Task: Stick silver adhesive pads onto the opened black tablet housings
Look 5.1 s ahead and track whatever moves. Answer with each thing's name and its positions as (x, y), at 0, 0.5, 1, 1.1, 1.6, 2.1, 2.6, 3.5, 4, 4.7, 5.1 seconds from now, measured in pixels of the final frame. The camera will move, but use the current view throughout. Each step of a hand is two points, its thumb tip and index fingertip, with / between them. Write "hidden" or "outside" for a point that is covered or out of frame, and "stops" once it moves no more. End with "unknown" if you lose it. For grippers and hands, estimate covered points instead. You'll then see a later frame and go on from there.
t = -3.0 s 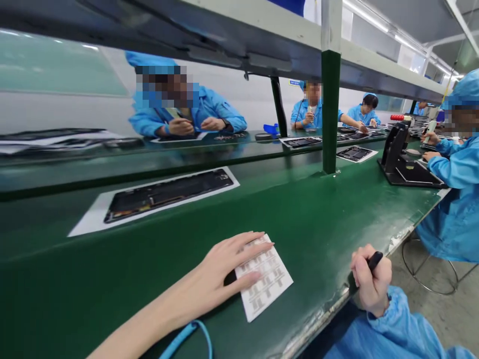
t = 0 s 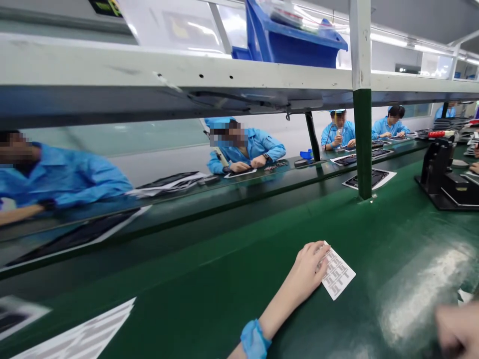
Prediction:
black tweezers: hidden (332, 238) (323, 207) (330, 201) (320, 201) (307, 201) (360, 263) (326, 312) (325, 313) (326, 312) (318, 314)
small white sheet of silver pads: (335, 270) (336, 272) (332, 279) (330, 283) (334, 284) (334, 285) outside (326, 333) (318, 332) stops
opened black tablet housing on white paper: (370, 179) (370, 179) (370, 179) (370, 179) (352, 183) (319, 194) (320, 253) (358, 271) stops
left hand: (330, 261)/(332, 251) (331, 261)/(332, 250) (328, 264)/(333, 254) (328, 266)/(335, 255) (328, 269)/(337, 257) (331, 270)/(338, 258) (305, 336)/(326, 308) (318, 337)/(329, 296) outside/(335, 300) outside/(339, 315) outside/(339, 317)
right hand: (415, 336)/(418, 333) (334, 244)/(335, 240) (327, 211)/(329, 206) (331, 206)/(333, 201) (339, 199)/(341, 195) (312, 206)/(313, 200) (369, 260)/(362, 265) (310, 338)/(320, 345) (314, 327)/(321, 332) (316, 330)/(325, 332) (305, 332)/(314, 344)

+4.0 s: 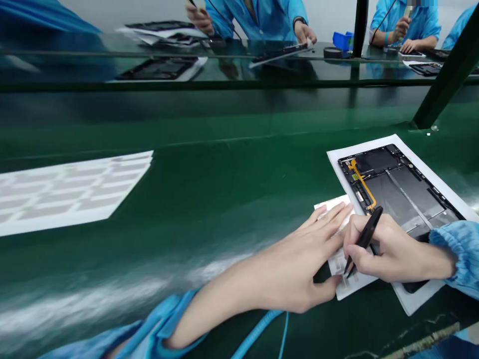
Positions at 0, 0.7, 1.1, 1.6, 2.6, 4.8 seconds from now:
black tweezers: (364, 240) (364, 239) (356, 239) (377, 226) outside outside
small white sheet of silver pads: (345, 247) (343, 246) (345, 247) (346, 251) (347, 232) (347, 232)
silver adhesive pad: hidden hidden hidden (358, 282) (409, 265) (411, 272)
left hand: (335, 272)/(365, 224) (342, 273)/(368, 239) (336, 276)/(366, 239) (341, 275)/(363, 225) (398, 297)/(407, 294) unknown
right hand: (348, 248)/(359, 259) (349, 251)/(363, 259) (339, 252)/(349, 266) (365, 226)/(371, 236) (444, 258)/(446, 281) (445, 271)/(443, 285)

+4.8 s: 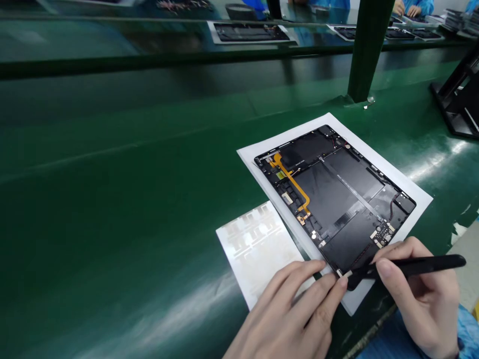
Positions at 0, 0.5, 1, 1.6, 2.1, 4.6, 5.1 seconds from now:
black tweezers: (408, 267) (393, 262) (403, 258) (396, 261) (395, 269) hidden hidden
opened black tablet housing on white paper: (336, 198) (336, 198) (336, 198) (336, 198) (336, 198) (343, 220) (161, 68)
right hand: (378, 261)/(377, 276) (364, 258)/(367, 279) (373, 254)/(378, 279) (363, 260)/(371, 282) (362, 278)/(372, 287) unknown

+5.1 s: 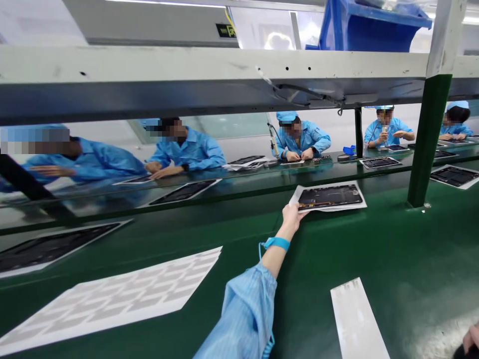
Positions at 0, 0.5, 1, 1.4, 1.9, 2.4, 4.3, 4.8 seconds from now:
opened black tablet housing on white paper: (329, 197) (308, 202) stops
left hand: (306, 193)/(304, 194) (346, 235)/(346, 225) (355, 240)/(353, 235) stops

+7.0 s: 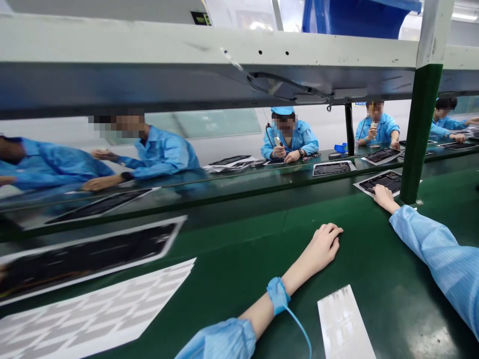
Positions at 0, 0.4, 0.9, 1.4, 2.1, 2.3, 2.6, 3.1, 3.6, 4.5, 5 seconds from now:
black tweezers: hidden hidden hidden outside (379, 306) (382, 306) (382, 310) (382, 309) (378, 311) outside outside
small white sheet of silver pads: (346, 328) (346, 328) (346, 328) outside outside outside outside (357, 358) (355, 356) (342, 337) (342, 337)
opened black tablet housing on white paper: (384, 183) (381, 183) (358, 196) (420, 297) (410, 293) stops
left hand: (344, 240)/(345, 233) (344, 239)/(344, 232) (346, 238)/(345, 229) (335, 316)/(346, 288) outside/(375, 316) outside/(376, 317) outside/(377, 318) outside/(376, 315) outside/(376, 310) outside outside
right hand: (371, 197)/(373, 192) (365, 197)/(367, 192) (377, 202)/(375, 198) outside (364, 312)/(373, 324) (363, 309)/(379, 330) (368, 318)/(378, 333) (369, 319)/(375, 328) (367, 320)/(376, 334) (442, 347)/outside outside

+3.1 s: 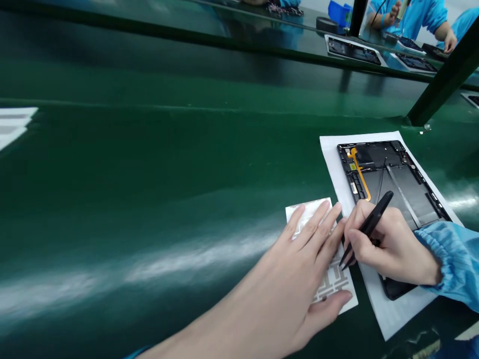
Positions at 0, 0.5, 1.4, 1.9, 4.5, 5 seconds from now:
black tweezers: (367, 229) (363, 231) (448, 282) (460, 313) (450, 305) (448, 310)
small white sheet of silver pads: (322, 259) (321, 260) (308, 244) stops
silver adhesive pad: hidden (339, 274) (383, 273) (389, 295) (382, 291) (387, 292)
left hand: (350, 294)/(350, 227) (349, 293)/(352, 224) (370, 327)/(378, 306) (367, 326)/(381, 306) (355, 317)/(376, 304) unknown
right hand: (348, 235)/(356, 246) (346, 236)/(356, 253) (419, 265)/(419, 286) (425, 283)/(431, 309) (414, 282)/(420, 313) (404, 285)/(409, 307)

